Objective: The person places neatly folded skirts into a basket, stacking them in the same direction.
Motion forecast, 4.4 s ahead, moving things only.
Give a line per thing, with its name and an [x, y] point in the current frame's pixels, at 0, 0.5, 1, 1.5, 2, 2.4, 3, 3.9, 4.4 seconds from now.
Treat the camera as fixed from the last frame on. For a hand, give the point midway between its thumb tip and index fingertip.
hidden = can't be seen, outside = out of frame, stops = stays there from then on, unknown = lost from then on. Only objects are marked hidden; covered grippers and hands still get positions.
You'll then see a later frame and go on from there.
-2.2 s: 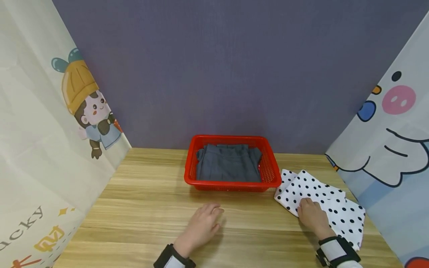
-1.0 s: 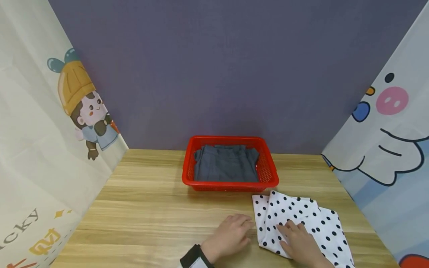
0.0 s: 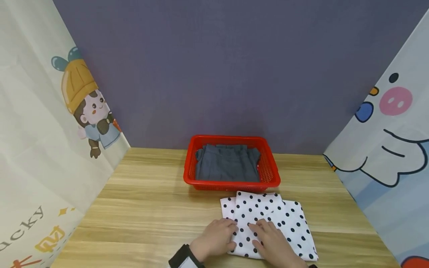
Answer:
folded white skirt with black polka dots: [267, 226] [246, 226] [238, 226] [228, 225] stops
left hand: [239, 241] [221, 238] [211, 238] [200, 236] [200, 225] [200, 219] stops
right hand: [253, 237] [268, 225] [271, 228] [260, 228] [260, 224] [261, 219] stops

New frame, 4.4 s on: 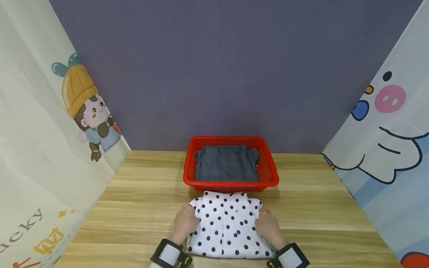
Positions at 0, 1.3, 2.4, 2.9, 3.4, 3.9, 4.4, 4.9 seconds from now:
folded white skirt with black polka dots: [227, 225] [228, 226] [230, 217] [228, 199] [229, 180] [227, 164] [228, 154] [228, 155]
left hand: [197, 219] [200, 223] [197, 212] [197, 194] [199, 175] [200, 158] [202, 150] [203, 151]
right hand: [262, 217] [262, 215] [267, 208] [264, 190] [262, 172] [260, 155] [260, 145] [257, 145]

